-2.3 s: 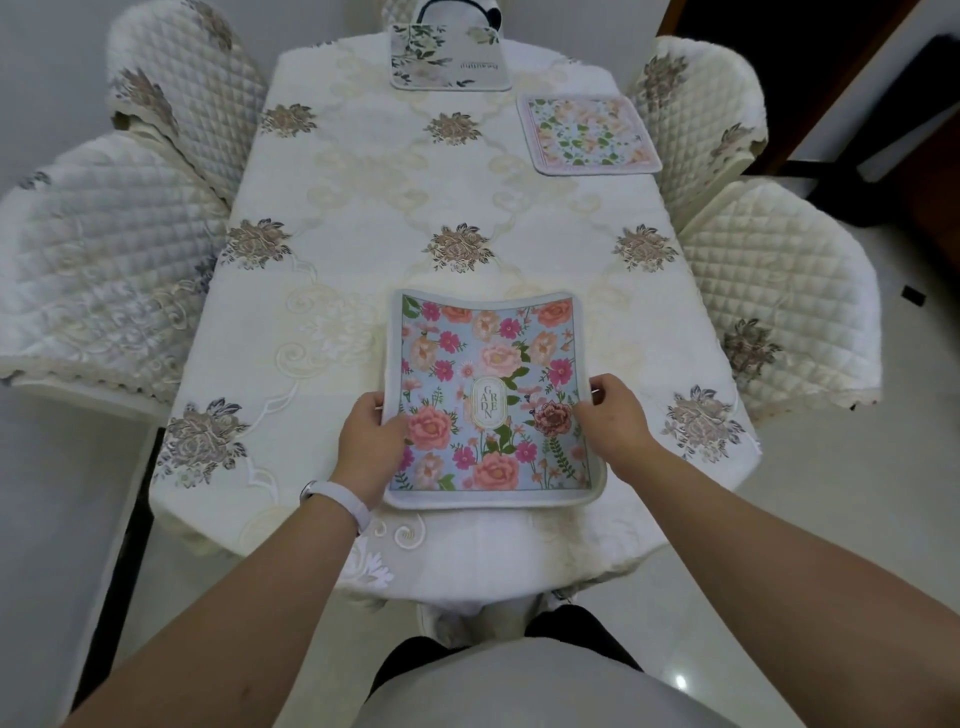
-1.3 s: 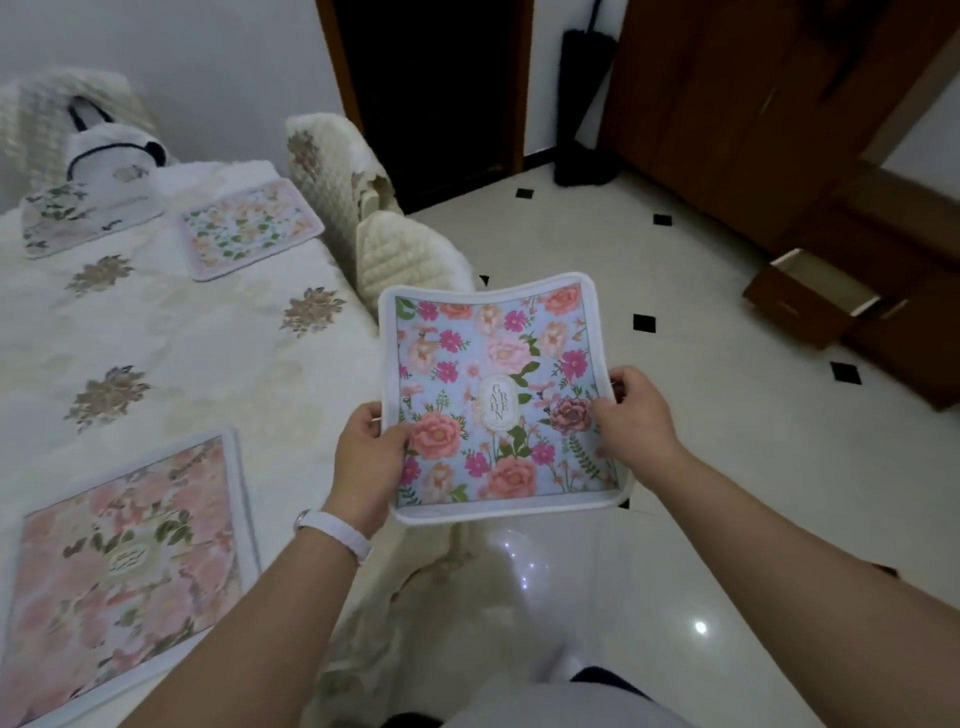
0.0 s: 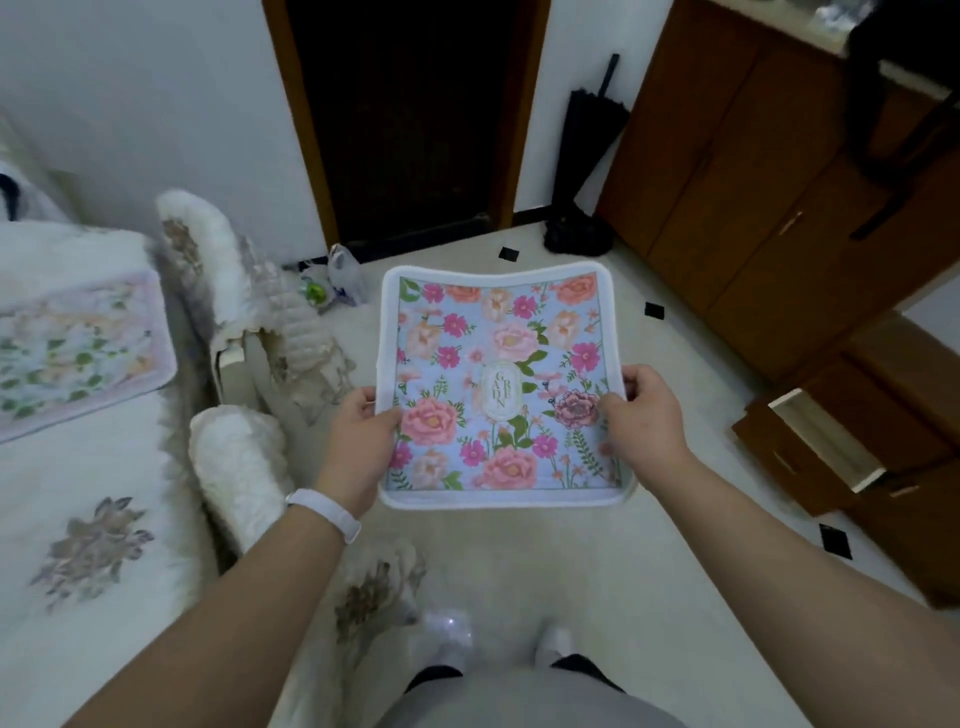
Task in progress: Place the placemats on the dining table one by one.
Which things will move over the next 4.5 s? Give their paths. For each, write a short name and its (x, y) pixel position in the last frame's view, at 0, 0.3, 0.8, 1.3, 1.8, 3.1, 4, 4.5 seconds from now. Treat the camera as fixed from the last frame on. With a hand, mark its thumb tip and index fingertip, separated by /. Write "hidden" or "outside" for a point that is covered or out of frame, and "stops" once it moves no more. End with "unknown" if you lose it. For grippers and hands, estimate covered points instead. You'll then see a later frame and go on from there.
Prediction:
blue floral placemat: (501, 389) (405, 341) (215, 372) (47, 606) (51, 722) outside stops
left hand: (396, 411)/(397, 401) (308, 389)/(308, 381) (150, 495)/(142, 488) outside outside outside outside outside
right hand: (604, 390)/(606, 379) (498, 319)/(492, 307) (279, 293)/(267, 285) (61, 467)/(49, 469) (56, 593)/(48, 591) (101, 698)/(38, 720) outside (72, 661)/(2, 656)

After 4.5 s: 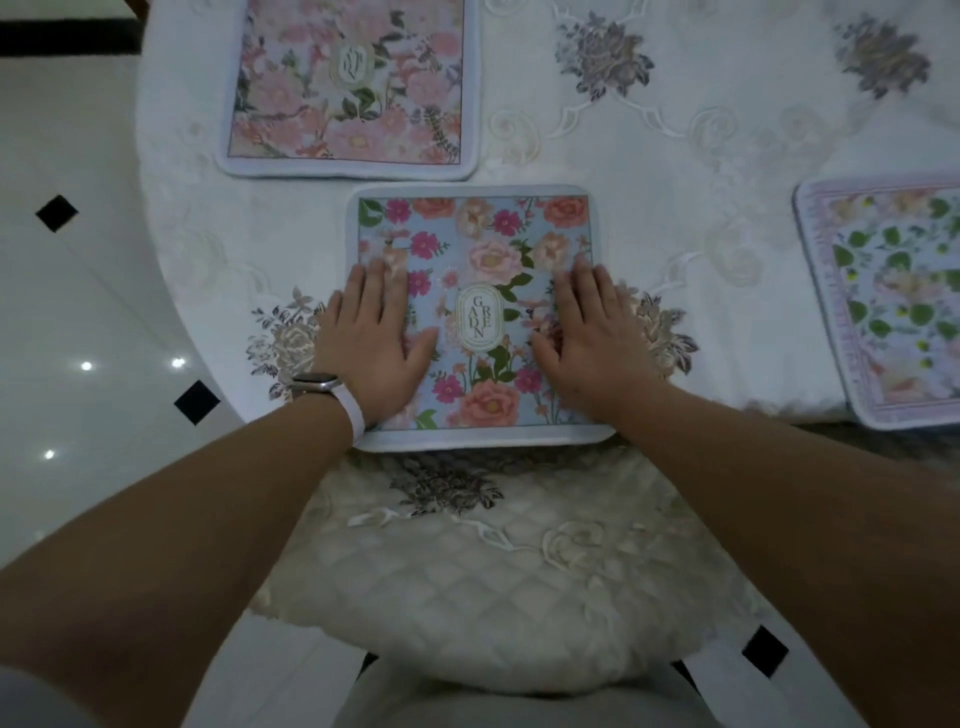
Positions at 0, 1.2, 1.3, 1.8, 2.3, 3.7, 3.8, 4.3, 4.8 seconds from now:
left hand: (429, 325)/(397, 266) (362, 399)/(360, 354) (370, 401)/(363, 352) (346, 478)/(312, 416) (6, 630)/outside outside outside outside outside
right hand: (533, 330)/(563, 271) (593, 379)/(593, 331) (591, 377)/(589, 343) (491, 395)/(474, 322) (198, 484)/(208, 409) outside outside outside outside

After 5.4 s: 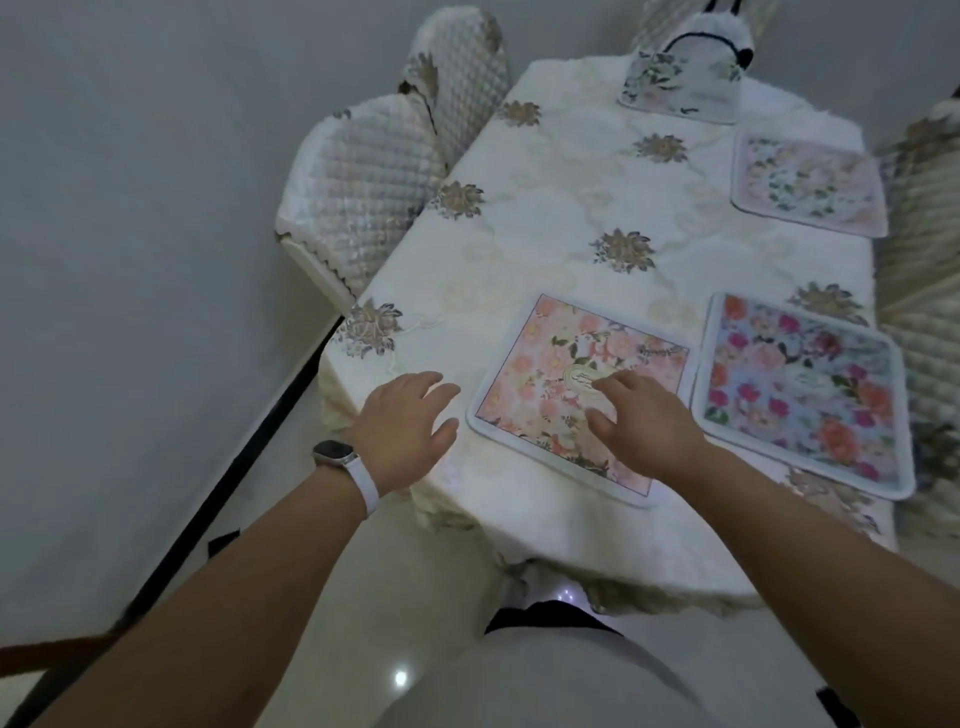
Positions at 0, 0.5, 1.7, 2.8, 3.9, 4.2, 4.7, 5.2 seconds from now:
pink floral placemat: (582, 387) (582, 387) (587, 382) (256, 295) (201, 144) (264, 97) (411, 93) (446, 109)
left hand: (449, 421)/(450, 390) (492, 377)/(488, 357) (510, 373)/(510, 353) (168, 327)/(165, 310) (120, 148)/(113, 129) (192, 93)/(187, 76) (362, 66)/(365, 47) (430, 80)/(443, 73)
right hand: (589, 409)/(595, 381) (645, 418)/(660, 409) (664, 425)/(669, 410) (338, 301)/(334, 283) (271, 148)/(281, 140) (327, 109)/(335, 100) (442, 130)/(454, 128) (434, 143)/(444, 138)

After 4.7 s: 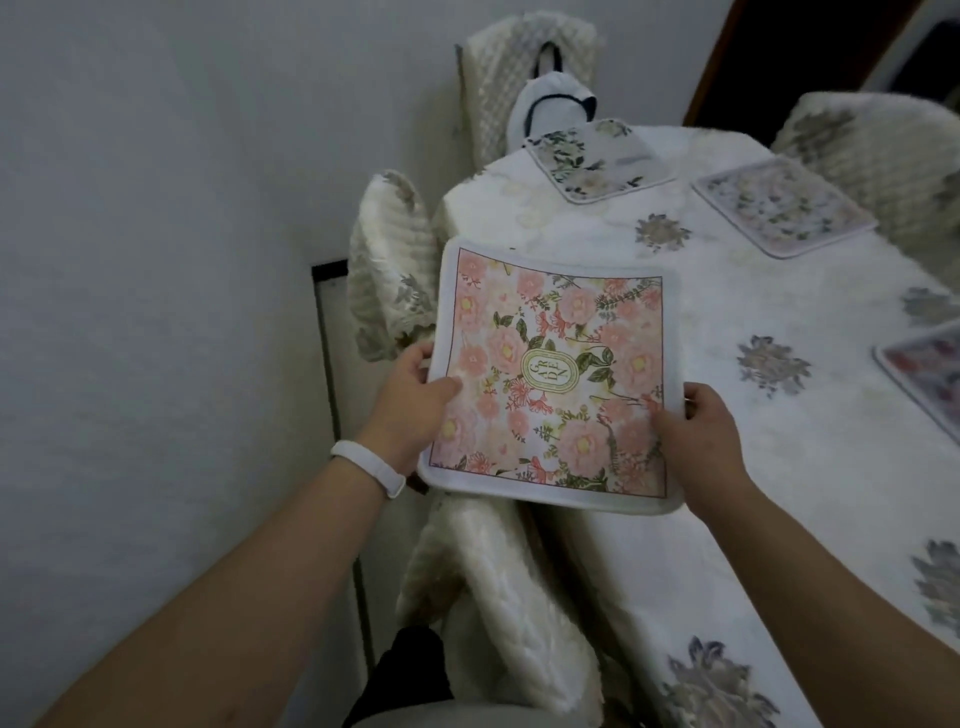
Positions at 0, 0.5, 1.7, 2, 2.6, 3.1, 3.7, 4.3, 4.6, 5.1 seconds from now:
pink floral placemat: (550, 372) (633, 371) (605, 306) (573, 266) (563, 274) (555, 252) (548, 257) (546, 261) stops
left hand: (454, 377)/(452, 353) (539, 334)/(550, 315) (549, 259)/(563, 245) (531, 231)/(543, 224) (509, 264)/(516, 256) (511, 235)/(527, 218) (521, 222)/(532, 212) (516, 228)/(530, 216) (515, 230)/(527, 217) (548, 253)/(574, 250)
right hand: (654, 404)/(662, 390) (732, 451)/(749, 438) (647, 378)/(662, 372) (592, 325)/(599, 316) (548, 324)/(554, 331) (559, 314)/(577, 322) (548, 312)/(562, 310) (549, 317)/(554, 313) (550, 317)/(560, 320) (535, 263)/(568, 262)

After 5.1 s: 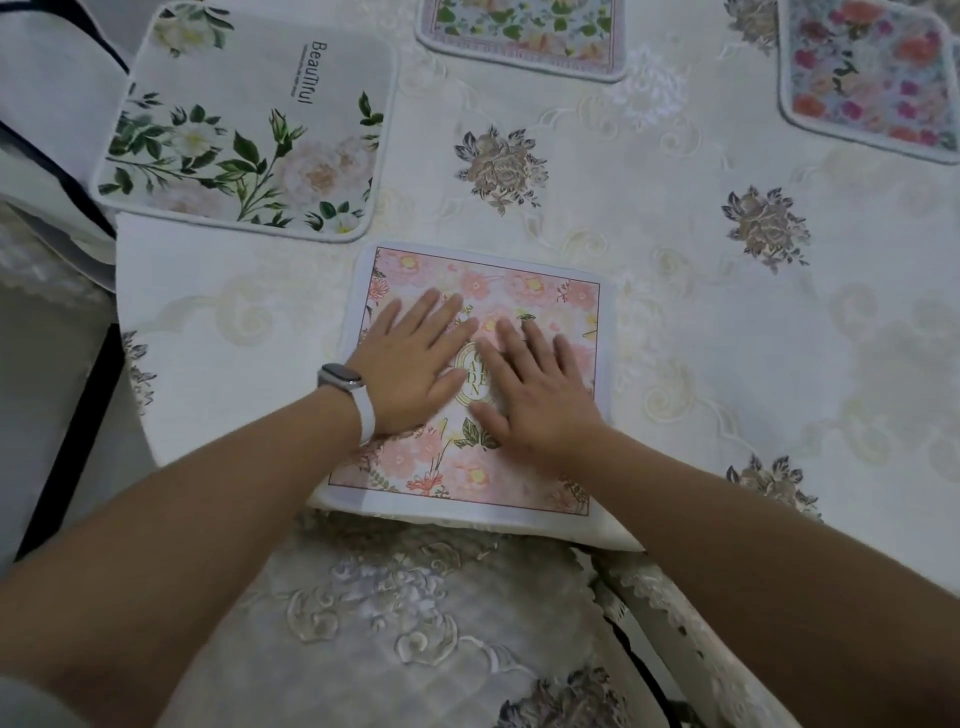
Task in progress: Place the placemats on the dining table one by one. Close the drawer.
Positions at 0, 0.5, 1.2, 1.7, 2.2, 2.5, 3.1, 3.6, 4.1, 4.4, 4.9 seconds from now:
left hand: (465, 366)/(470, 313) (479, 297)/(461, 240) (438, 423)/(423, 362) (439, 472)/(426, 396) (395, 475)/(375, 421) (470, 493)/(448, 430) (854, 578)/(805, 488) outside outside outside outside
right hand: (472, 399)/(484, 337) (491, 313)/(518, 256) (503, 450)/(537, 383) (470, 481)/(492, 408) (593, 499)/(617, 430) (653, 497)/(654, 452) outside outside outside outside outside

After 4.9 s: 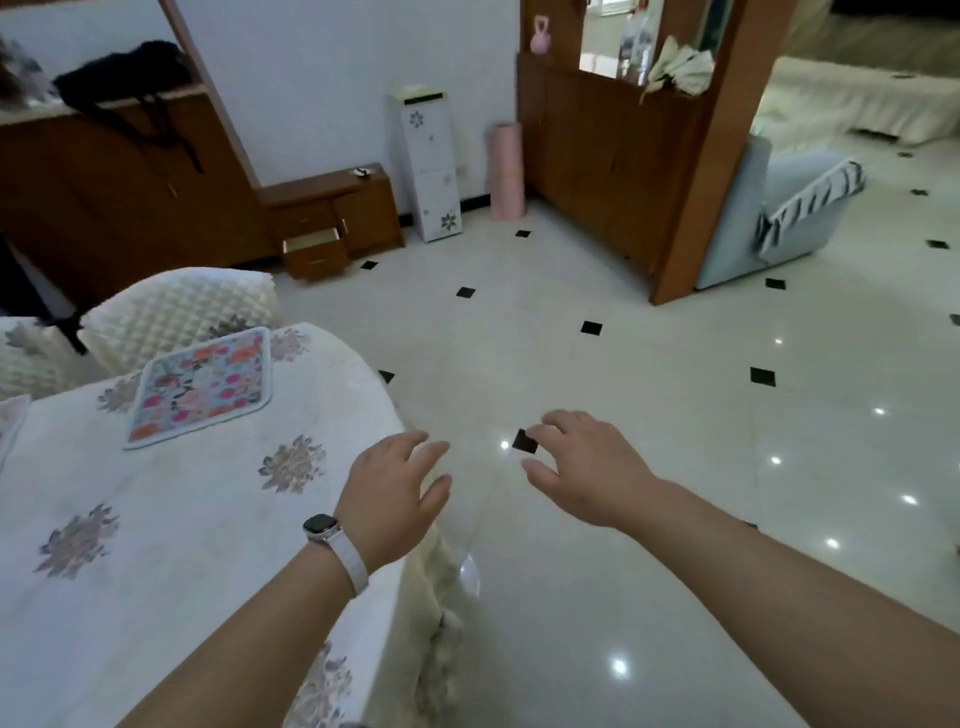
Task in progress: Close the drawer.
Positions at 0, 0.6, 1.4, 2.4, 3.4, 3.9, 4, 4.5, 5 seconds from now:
left hand: (443, 478)/(442, 449) (531, 387)/(524, 370) (472, 267)/(467, 255) (438, 186)/(428, 183) (344, 165)/(337, 162) (316, 147)/(309, 144) (310, 147)/(303, 146) (259, 143)/(253, 139) (246, 152)/(241, 148)
right hand: (527, 457)/(528, 429) (614, 380)/(614, 364) (526, 247)/(526, 241) (467, 180)/(462, 182) (366, 151)/(363, 153) (339, 133)/(336, 136) (333, 136)/(331, 138) (282, 133)/(283, 135) (269, 139)/(271, 140)

